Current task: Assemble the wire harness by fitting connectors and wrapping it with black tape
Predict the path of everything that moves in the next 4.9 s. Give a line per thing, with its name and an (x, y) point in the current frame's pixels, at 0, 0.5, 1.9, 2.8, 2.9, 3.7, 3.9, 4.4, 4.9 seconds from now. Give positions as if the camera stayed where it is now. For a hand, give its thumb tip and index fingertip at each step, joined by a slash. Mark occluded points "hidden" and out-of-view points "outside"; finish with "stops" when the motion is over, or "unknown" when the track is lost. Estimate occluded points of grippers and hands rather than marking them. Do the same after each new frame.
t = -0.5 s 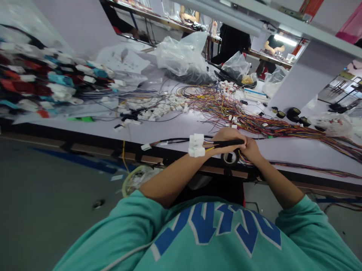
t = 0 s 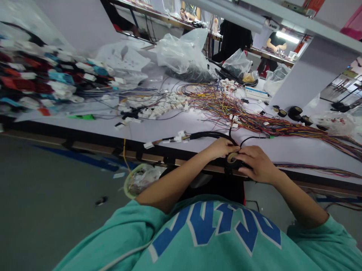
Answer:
black-taped wire harness with white connectors: (237, 148) (239, 150) (240, 150) (244, 148) (245, 148) (239, 147) (240, 145) (237, 143) (238, 148)
roll of black tape: (234, 159) (247, 159) (247, 154) hidden hidden (248, 150) hidden hidden hidden
left hand: (242, 149)/(239, 151) (237, 149)/(239, 150) (238, 148)/(239, 151) (249, 148)/(246, 151) (247, 146)/(247, 147) (239, 146)/(241, 148) stops
right hand: (238, 169)/(232, 159) (243, 155)/(244, 151) (244, 154)/(246, 148) (240, 146)/(237, 147) (242, 144)/(236, 139) (245, 155)/(246, 148) (245, 148)/(245, 145) (244, 144)/(244, 144) (254, 123)/(253, 125)

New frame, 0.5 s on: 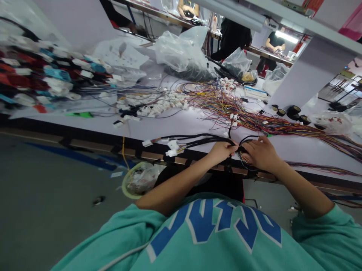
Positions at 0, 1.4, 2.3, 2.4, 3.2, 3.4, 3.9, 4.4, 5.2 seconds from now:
roll of black tape: (246, 157) (246, 152) hidden hidden (247, 148) hidden hidden hidden (274, 139)
left hand: (237, 147)/(239, 149) (238, 146)/(239, 149) (248, 147)/(246, 149) (247, 144)/(246, 145) (238, 144)/(241, 147) (242, 150)/(242, 147) (241, 146)/(241, 146) (241, 148)/(241, 149) (223, 149)/(224, 150)
right hand: (242, 153)/(243, 149) (244, 153)/(245, 147) (239, 145)/(236, 145) (241, 142)/(235, 137) (244, 154)/(246, 146) (244, 147)/(244, 144) (243, 143)/(243, 143) (253, 122)/(252, 124) (246, 160)/(248, 153)

